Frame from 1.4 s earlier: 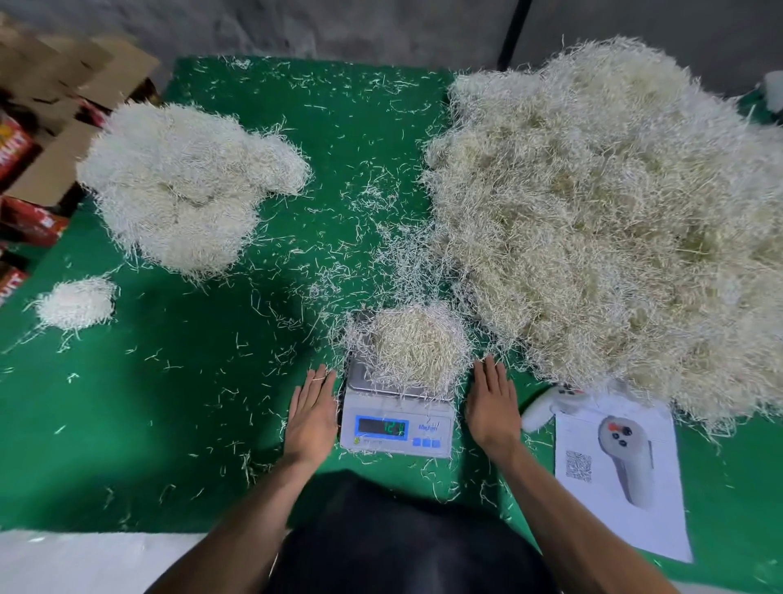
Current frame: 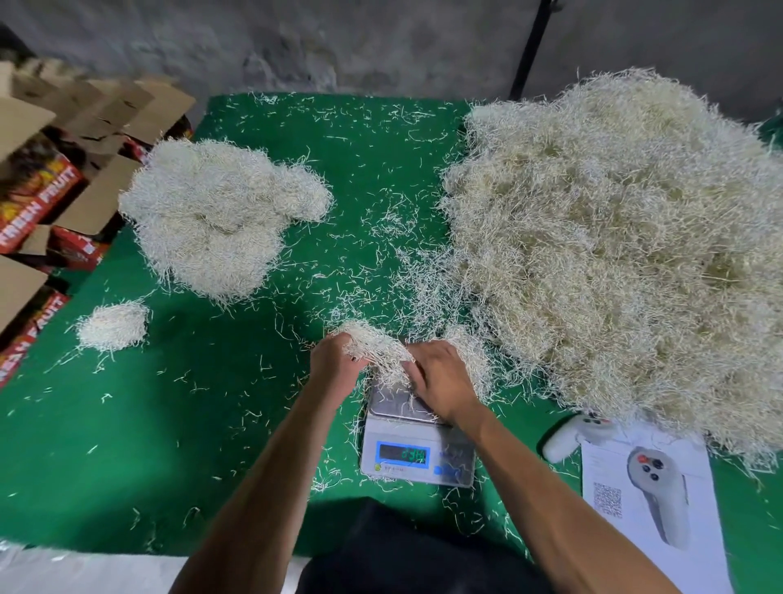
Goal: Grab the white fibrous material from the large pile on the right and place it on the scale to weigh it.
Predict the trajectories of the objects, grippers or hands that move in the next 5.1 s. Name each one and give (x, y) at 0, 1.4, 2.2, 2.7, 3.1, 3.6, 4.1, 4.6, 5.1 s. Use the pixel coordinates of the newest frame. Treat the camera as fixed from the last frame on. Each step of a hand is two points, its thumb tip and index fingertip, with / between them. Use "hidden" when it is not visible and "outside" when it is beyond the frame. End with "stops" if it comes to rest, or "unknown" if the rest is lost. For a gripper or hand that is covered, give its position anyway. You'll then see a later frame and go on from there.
clump of white fibers: (389, 353) (407, 352) (427, 352) (438, 322) (421, 323) (411, 310) (428, 342) (429, 361) (429, 361)
left hand: (367, 361)/(343, 335) (363, 277)/(365, 295) (395, 301)/(391, 292) (401, 353)/(399, 338) (403, 326)/(393, 318) (411, 297)/(411, 300) (415, 332)/(391, 332) (347, 434)/(337, 400) (348, 441)/(339, 406)
right hand: (406, 359)/(408, 350) (397, 335)/(410, 343) (494, 276)/(492, 288) (475, 323)/(481, 321) (442, 329)/(447, 324) (426, 312)/(428, 296) (453, 335)/(467, 313) (489, 454)/(492, 421) (486, 459)/(492, 426)

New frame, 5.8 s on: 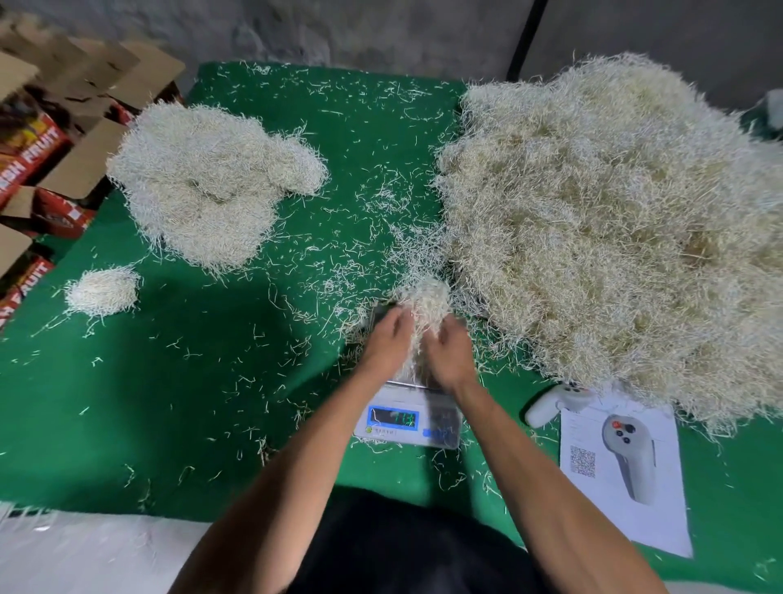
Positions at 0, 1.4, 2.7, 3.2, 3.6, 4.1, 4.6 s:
clump of white fibers: (421, 312) (405, 329) (420, 342) (391, 327) (387, 320) (407, 319) (386, 325)
left hand: (416, 310)/(406, 298) (409, 297)/(392, 309) (336, 390)/(342, 365) (385, 329)/(378, 330) (393, 295)/(365, 300) (419, 294)/(374, 289) (392, 296)/(357, 297)
right hand: (426, 327)/(431, 334) (410, 315)/(425, 296) (479, 392)/(479, 373) (396, 321)/(405, 310) (428, 295)/(408, 293) (444, 273)/(438, 293) (521, 243)/(531, 246)

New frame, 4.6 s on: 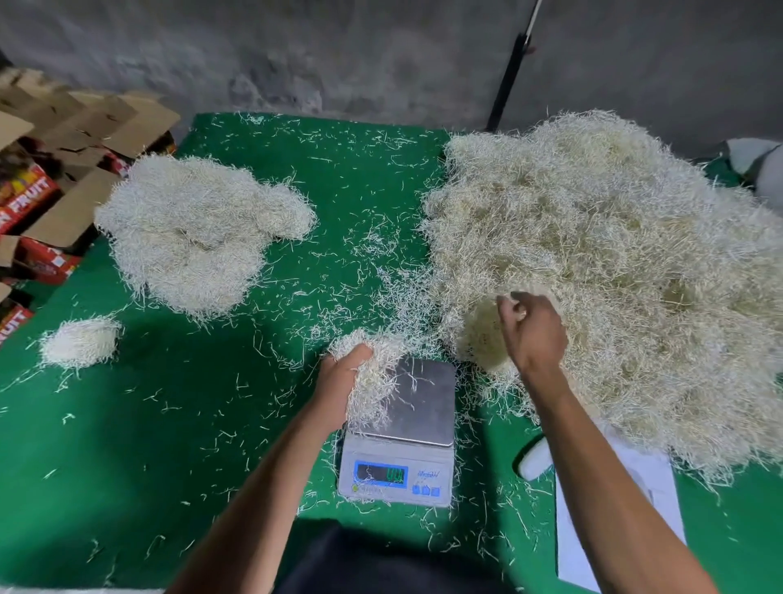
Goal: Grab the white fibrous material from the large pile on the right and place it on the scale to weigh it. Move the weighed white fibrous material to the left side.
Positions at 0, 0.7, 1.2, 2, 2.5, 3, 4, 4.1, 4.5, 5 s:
clump of white fibers: (372, 374) (384, 383) (396, 370) (389, 379) (395, 391) (388, 389) (388, 389) (386, 378) (366, 340) (316, 296)
left hand: (377, 349)/(342, 346) (392, 352)/(347, 350) (407, 341)/(359, 335) (391, 337)/(378, 350) (376, 368)/(351, 369) (310, 457)/(297, 426) (352, 374)/(346, 367) (373, 370)/(372, 362) (377, 340)/(377, 337) (316, 282)/(332, 291)
right hand: (505, 292)/(515, 293) (479, 291)/(470, 303) (477, 298)/(462, 302) (387, 369)/(386, 347) (441, 374)/(446, 366) (463, 453)/(477, 427) (426, 366)/(426, 362) (383, 357)/(384, 356) (366, 303)/(361, 315) (311, 296)/(309, 303)

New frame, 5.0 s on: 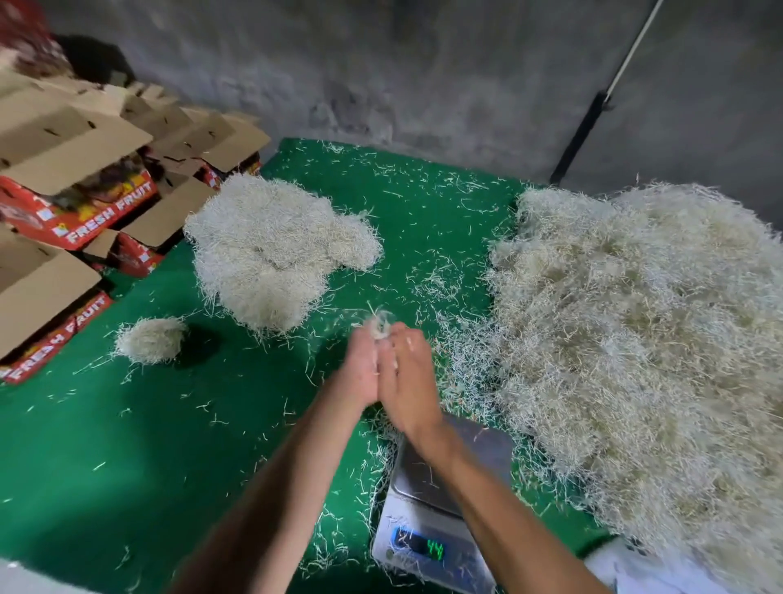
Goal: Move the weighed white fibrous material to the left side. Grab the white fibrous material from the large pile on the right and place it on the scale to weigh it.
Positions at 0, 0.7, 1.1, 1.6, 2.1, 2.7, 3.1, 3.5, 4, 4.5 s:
clump of white fibers: (380, 337) (357, 306) (346, 291) stops
clump of white fibers: hidden hidden hidden (529, 333) (542, 265) (575, 217) (503, 292) (492, 302) (460, 460) (460, 460)
left hand: (389, 328)/(408, 343) (359, 393)/(378, 396) (447, 395)/(459, 400) (527, 303)/(515, 302) (569, 227)/(518, 211) (622, 183)/(538, 173) (496, 281)/(499, 261) (483, 233)/(478, 276) (389, 422)/(391, 419) (365, 499)/(365, 460)
right hand: (387, 345)/(379, 348) (399, 275)/(399, 274) (542, 436)/(541, 426) (515, 366)/(568, 318) (579, 363)/(600, 357) (549, 291)/(567, 306) (567, 216)/(556, 200) (483, 292)/(493, 255) (486, 427)/(509, 400) (507, 558)/(513, 518)

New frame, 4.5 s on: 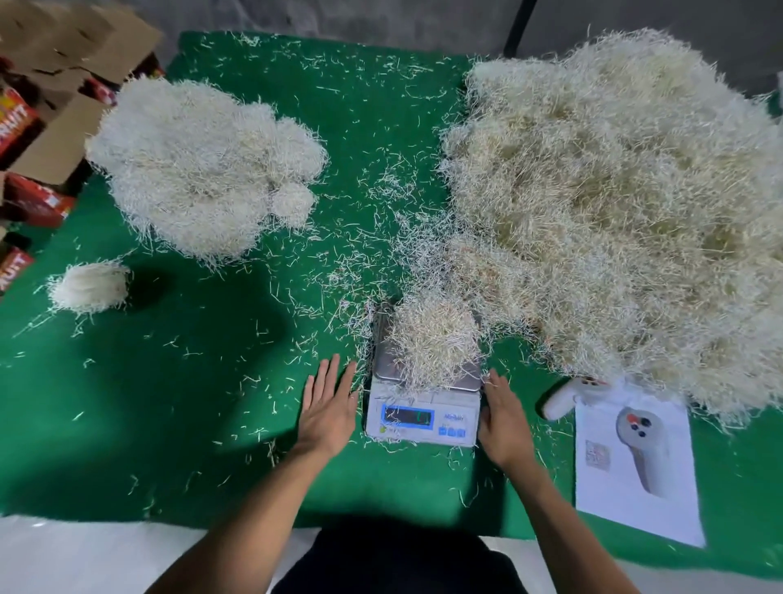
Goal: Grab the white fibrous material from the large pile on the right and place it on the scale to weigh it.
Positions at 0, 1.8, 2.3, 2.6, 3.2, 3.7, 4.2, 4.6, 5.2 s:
clump of white fibers: (433, 339) (450, 267) (434, 221) (448, 245) (344, 157) hidden hidden hidden hidden
clump of white fibers: hidden hidden hidden hidden hidden hidden (484, 250) (534, 171) (468, 126)
left hand: (352, 392)/(346, 359) (450, 266)/(442, 269) (435, 205)/(454, 212) (446, 176)/(479, 221) (365, 280)/(400, 290) (407, 278)/(431, 290) (479, 241)/(462, 259) (601, 147)/(544, 110) (479, 123)/(485, 124)
right hand: (484, 411)/(486, 380) (464, 243)/(466, 224) (434, 194)/(426, 155) (445, 264)/(443, 237) (456, 142)/(430, 156) (505, 318)/(501, 305) (502, 263)/(503, 259) (524, 265)/(534, 253) (542, 278)/(546, 285)

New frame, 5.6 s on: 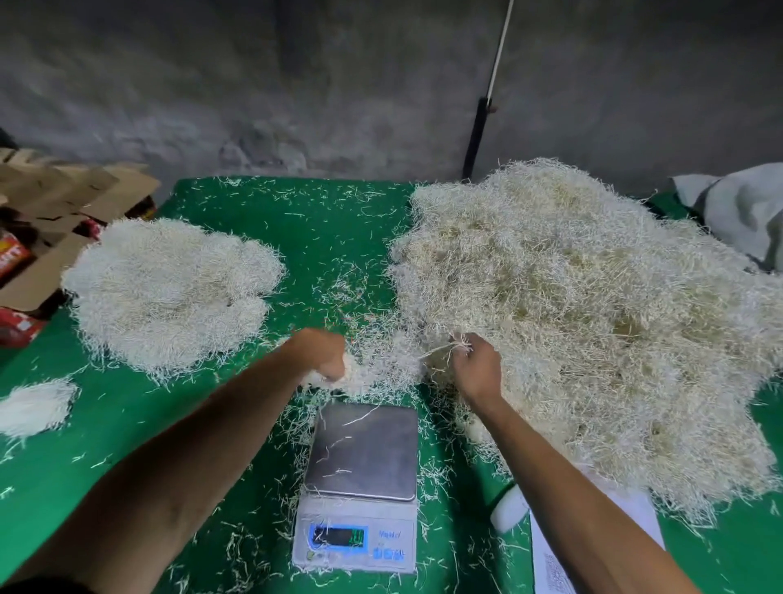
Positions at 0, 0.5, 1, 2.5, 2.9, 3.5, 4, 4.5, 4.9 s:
clump of white fibers: (333, 370) (344, 355) (351, 319) (339, 387) (360, 412) (431, 416) (361, 436) stops
left hand: (331, 372)/(326, 360) (364, 342)/(348, 359) (333, 315)/(348, 322) (354, 386)/(329, 362) (348, 408)/(338, 376) (287, 506)/(286, 474) (286, 510)/(285, 483) (287, 509)/(285, 483) (261, 471)/(276, 467)
right hand: (457, 348)/(457, 338) (416, 383)/(403, 360) (358, 356)/(384, 300) (380, 375)/(391, 363) (381, 387)/(410, 382) (430, 442)/(456, 419) (426, 425)/(413, 397) (430, 499)/(435, 470) (440, 453)/(442, 433)

